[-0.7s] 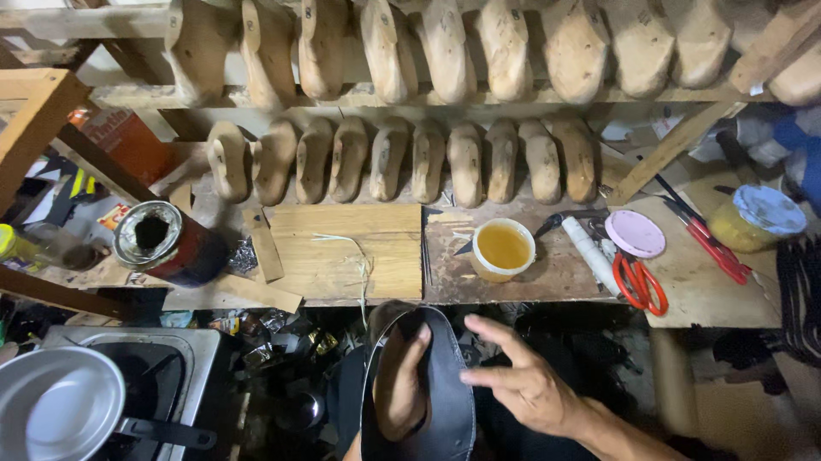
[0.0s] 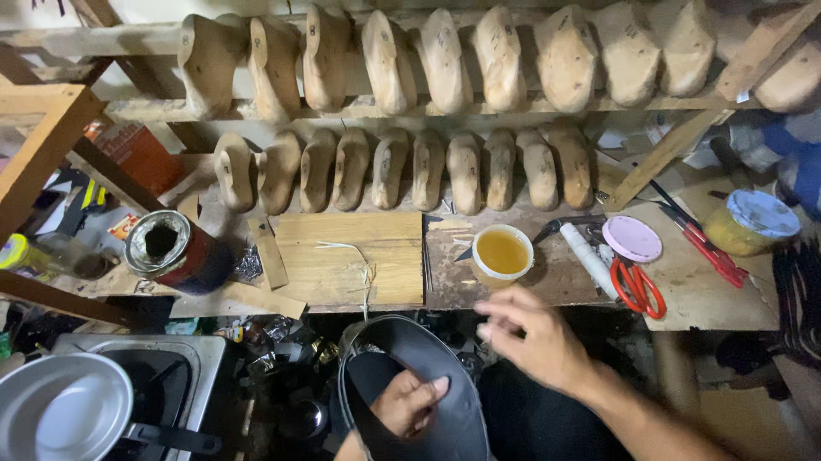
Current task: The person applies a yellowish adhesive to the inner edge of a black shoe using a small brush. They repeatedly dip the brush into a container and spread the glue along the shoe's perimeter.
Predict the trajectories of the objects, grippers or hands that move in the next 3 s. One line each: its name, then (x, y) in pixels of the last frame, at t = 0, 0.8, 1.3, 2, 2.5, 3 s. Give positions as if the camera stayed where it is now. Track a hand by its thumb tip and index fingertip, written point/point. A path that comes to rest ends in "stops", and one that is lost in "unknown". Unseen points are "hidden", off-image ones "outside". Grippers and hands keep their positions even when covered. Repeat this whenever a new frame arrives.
black leather shoe upper: (413, 391) (421, 389) (403, 384) (381, 396) stops
left hand: (445, 377)/(436, 404) (453, 383)/(468, 392) (430, 357)/(445, 366) (430, 395)/(443, 397) (443, 386)/(456, 393) (426, 351)/(441, 381)
right hand: (486, 334)/(481, 303) (492, 386)/(467, 366) (500, 382)/(481, 383) (507, 313)/(511, 308) (499, 392)/(486, 392) (490, 412)/(468, 408)

